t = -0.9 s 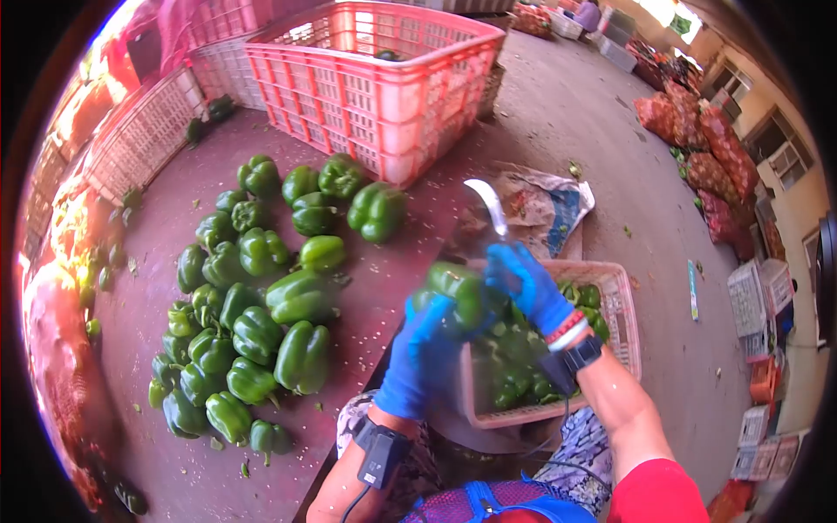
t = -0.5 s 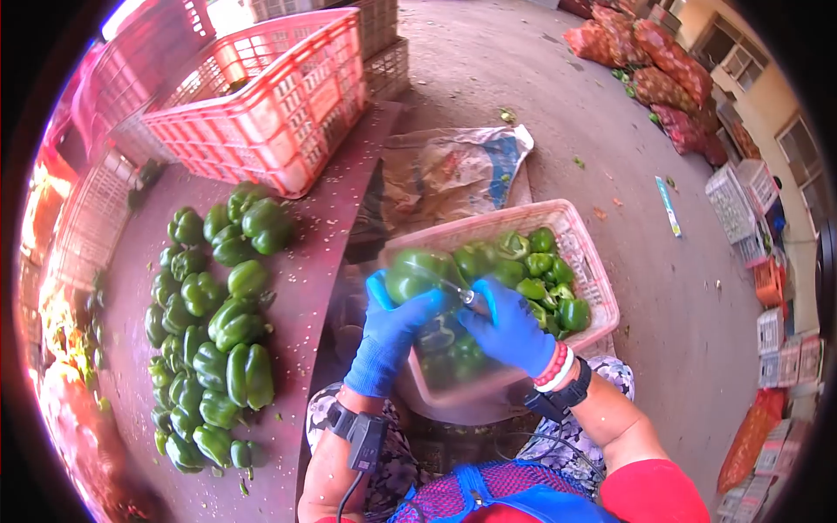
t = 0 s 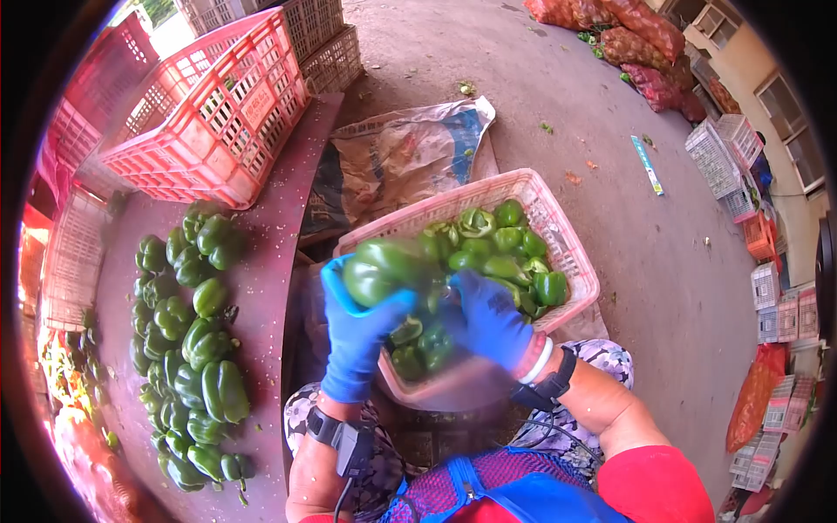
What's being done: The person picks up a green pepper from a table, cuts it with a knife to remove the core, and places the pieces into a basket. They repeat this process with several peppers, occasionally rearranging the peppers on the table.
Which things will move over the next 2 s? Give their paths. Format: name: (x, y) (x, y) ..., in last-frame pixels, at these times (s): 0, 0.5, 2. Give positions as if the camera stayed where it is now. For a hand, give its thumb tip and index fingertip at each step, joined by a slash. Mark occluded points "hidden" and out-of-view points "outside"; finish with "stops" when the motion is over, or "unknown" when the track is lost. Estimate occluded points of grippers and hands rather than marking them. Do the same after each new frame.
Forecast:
green bell pepper: (382, 272) (425, 305) (431, 303)
left hand: (401, 292)/(358, 259) (440, 335)/(419, 284) (436, 307)/(416, 295)
right hand: (448, 305)/(459, 290) (442, 334)/(420, 266) (440, 327)/(424, 279)

